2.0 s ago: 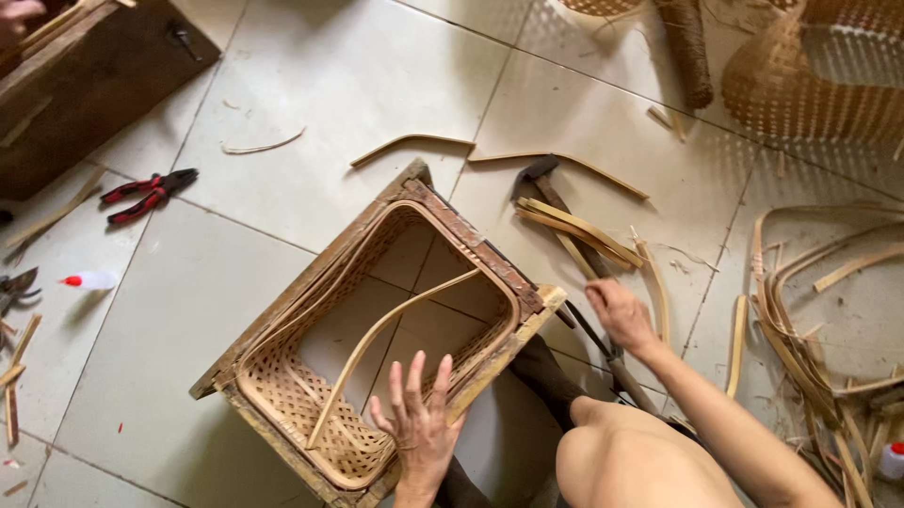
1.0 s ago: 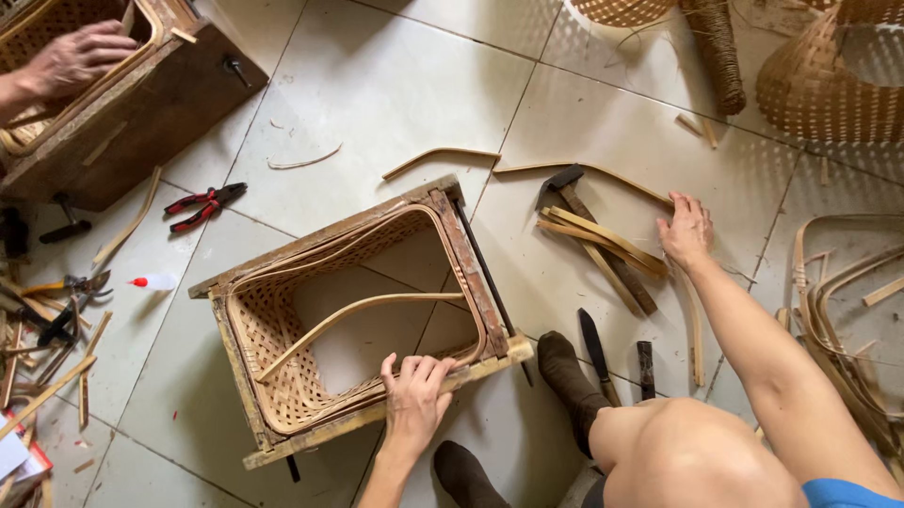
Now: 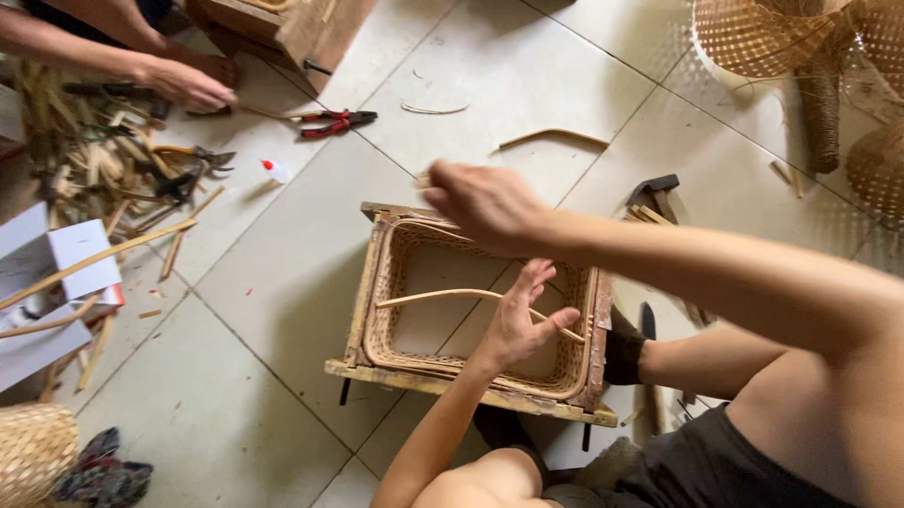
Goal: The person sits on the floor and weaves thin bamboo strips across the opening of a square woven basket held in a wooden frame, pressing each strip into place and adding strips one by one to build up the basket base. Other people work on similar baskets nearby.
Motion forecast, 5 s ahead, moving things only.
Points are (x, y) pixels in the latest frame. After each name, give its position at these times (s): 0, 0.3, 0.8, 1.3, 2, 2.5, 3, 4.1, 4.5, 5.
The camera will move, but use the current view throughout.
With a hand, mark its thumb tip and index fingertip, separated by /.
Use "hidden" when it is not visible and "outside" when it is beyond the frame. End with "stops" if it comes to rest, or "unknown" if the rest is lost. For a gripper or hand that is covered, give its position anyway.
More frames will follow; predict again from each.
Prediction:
woven basket in wooden frame: (477, 313) (477, 313) (477, 313) (477, 313) (477, 313) (477, 313) (476, 316) (464, 237) (474, 249) (480, 251)
long curved bamboo strip: hidden hidden hidden (483, 273) (484, 266) (490, 175) stops
short bamboo strip: (680, 246) (680, 246) (680, 246) (680, 246) (680, 246) (680, 246) (680, 246) (667, 254) (678, 258) (743, 206)
left hand: (567, 310)/(548, 264) (549, 288)/(545, 283) (547, 297)/(541, 293) (538, 310)/(538, 317) (533, 276)/(532, 278) (508, 285)/(505, 285) (457, 426)/(472, 388) (509, 323)/(504, 293) (535, 330)/(518, 304) (546, 331)/(527, 310)
right hand: (433, 192)/(440, 185) (396, 218)/(415, 213) (393, 223)/(414, 219) (416, 271)/(415, 262) (477, 282)/(438, 267) (624, 324)/(615, 315) (636, 357)/(592, 301) (696, 275)/(707, 261) (713, 290)/(716, 284) (750, 173)/(748, 173)

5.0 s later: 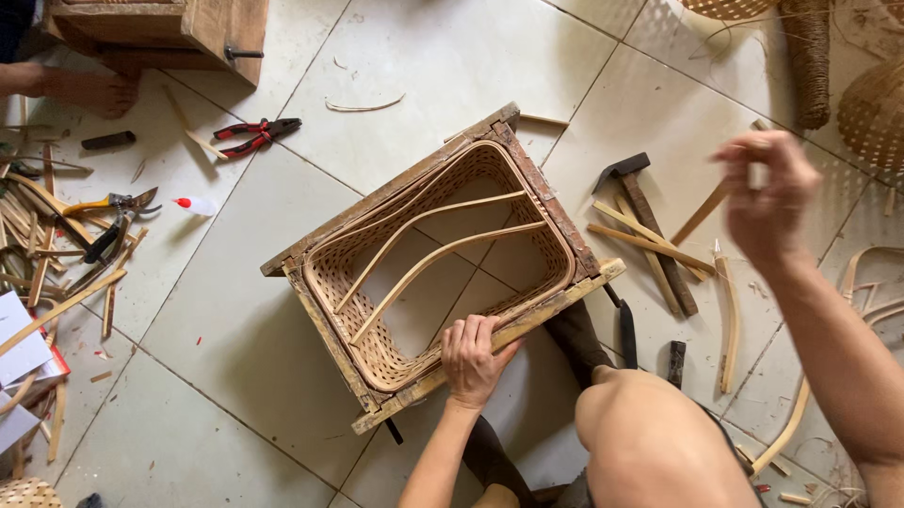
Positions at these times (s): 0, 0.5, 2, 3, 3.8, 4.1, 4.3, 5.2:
woven basket in wooden frame: (438, 265) (433, 270) (427, 268) (430, 270) (447, 266) (444, 263) (442, 264) (482, 248)
short bamboo strip: (718, 195) (503, 245) (489, 240) (486, 227) stops
short bamboo strip: (650, 246) (650, 246) (650, 246) (507, 245) (482, 262) (478, 266) (475, 265) (448, 254)
left hand: (519, 340)/(495, 322) (520, 344)/(495, 325) (408, 212)/(406, 200) (493, 369)/(472, 351) (409, 219)/(399, 206) (401, 212)/(396, 209) (397, 209)/(394, 208) (371, 232)/(370, 219)
right hand: (725, 152)/(723, 153) (460, 167)/(459, 176) (459, 211)/(460, 199) (472, 175)/(463, 180) (437, 211)/(447, 213) (435, 218)/(441, 219) (430, 222)/(434, 220) (579, 335)/(546, 304)

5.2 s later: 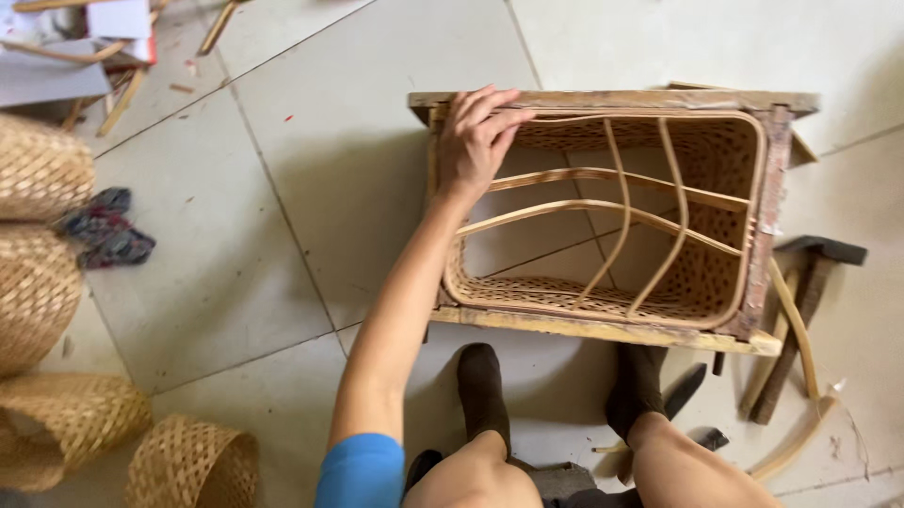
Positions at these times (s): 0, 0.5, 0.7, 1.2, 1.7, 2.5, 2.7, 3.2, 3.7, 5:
woven basket in wooden frame: (605, 219) (618, 218) (610, 220) (567, 216) (574, 216) (584, 217) (574, 213) (566, 215) (569, 215) (536, 232)
short bamboo strip: (798, 325) (798, 325) (798, 325) (768, 309) (846, 189) (571, 227) (565, 229) (556, 226) (556, 227) (566, 232)
left hand: (515, 127)/(526, 113) (515, 121)/(533, 111) (514, 122)/(530, 112) (529, 332)/(520, 294) (526, 334)/(522, 302) (540, 198)/(533, 161) (526, 136)/(530, 119) (522, 124)/(518, 121) (520, 128)/(517, 124) (461, 146)/(463, 139)
right hand: (627, 359)/(619, 311) (635, 375)/(618, 317) (622, 360)/(620, 314) (762, 273)/(782, 252) (860, 159)/(842, 154) (568, 141)/(575, 148) (557, 144)/(567, 149) (532, 158)/(542, 157) (531, 160)/(538, 158) (745, 284)/(773, 276)

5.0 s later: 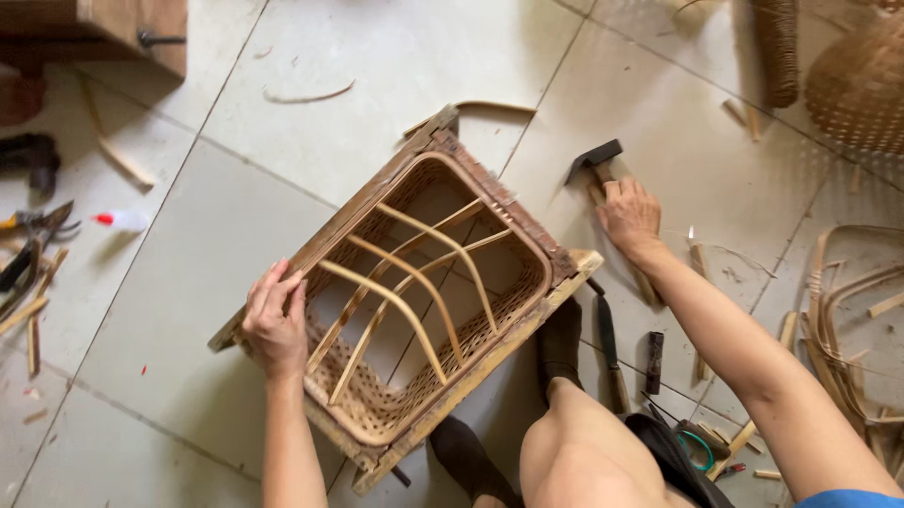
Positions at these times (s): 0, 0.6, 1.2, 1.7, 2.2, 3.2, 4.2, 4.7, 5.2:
woven basket in wooden frame: (410, 296) (429, 280) (437, 272) (437, 271) (419, 285) (438, 265) (431, 267) (434, 274) (415, 278)
short bamboo strip: (630, 254) (619, 210) (375, 336) (397, 324) (379, 321) stops
hammer with wooden handle: (619, 214) (619, 214) (619, 214) (619, 214) (619, 214) (362, 256) (372, 240) (481, 153) (548, 207)
left hand: (301, 281)/(298, 276) (305, 280)/(299, 274) (314, 275)/(304, 275) (314, 274)/(306, 273) (306, 306)/(298, 296) (381, 395)/(358, 374) (373, 392)/(360, 384) (375, 395)/(361, 381) (370, 403)/(356, 388)
right hand: (594, 205)/(604, 185) (612, 155)/(610, 154) (337, 265)/(337, 266) (360, 280)/(361, 275) (496, 201)/(476, 184) (429, 257)/(400, 226) (434, 241)/(400, 206) (523, 183)/(505, 144) (578, 227)/(565, 186)

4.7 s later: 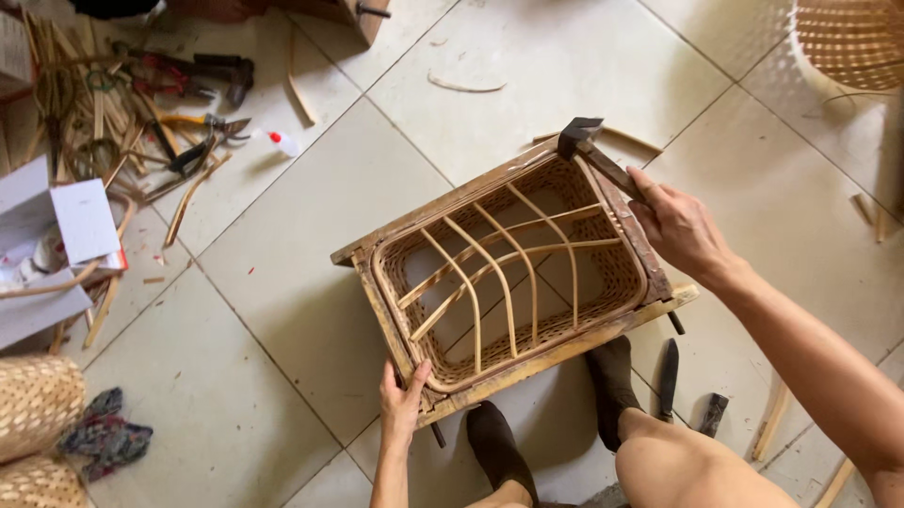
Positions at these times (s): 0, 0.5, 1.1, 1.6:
woven basket in wooden frame: (511, 275) (492, 274) (492, 277) (509, 267)
hammer with wooden handle: (610, 169) (657, 236) (673, 346) (601, 364)
left hand: (426, 364)/(412, 351) (419, 371)/(405, 356) (419, 379)/(406, 371) (393, 375)/(404, 365)
right hand: (632, 212)/(627, 171) (672, 268)/(673, 225) (700, 389)/(701, 346) (649, 394)/(622, 347)

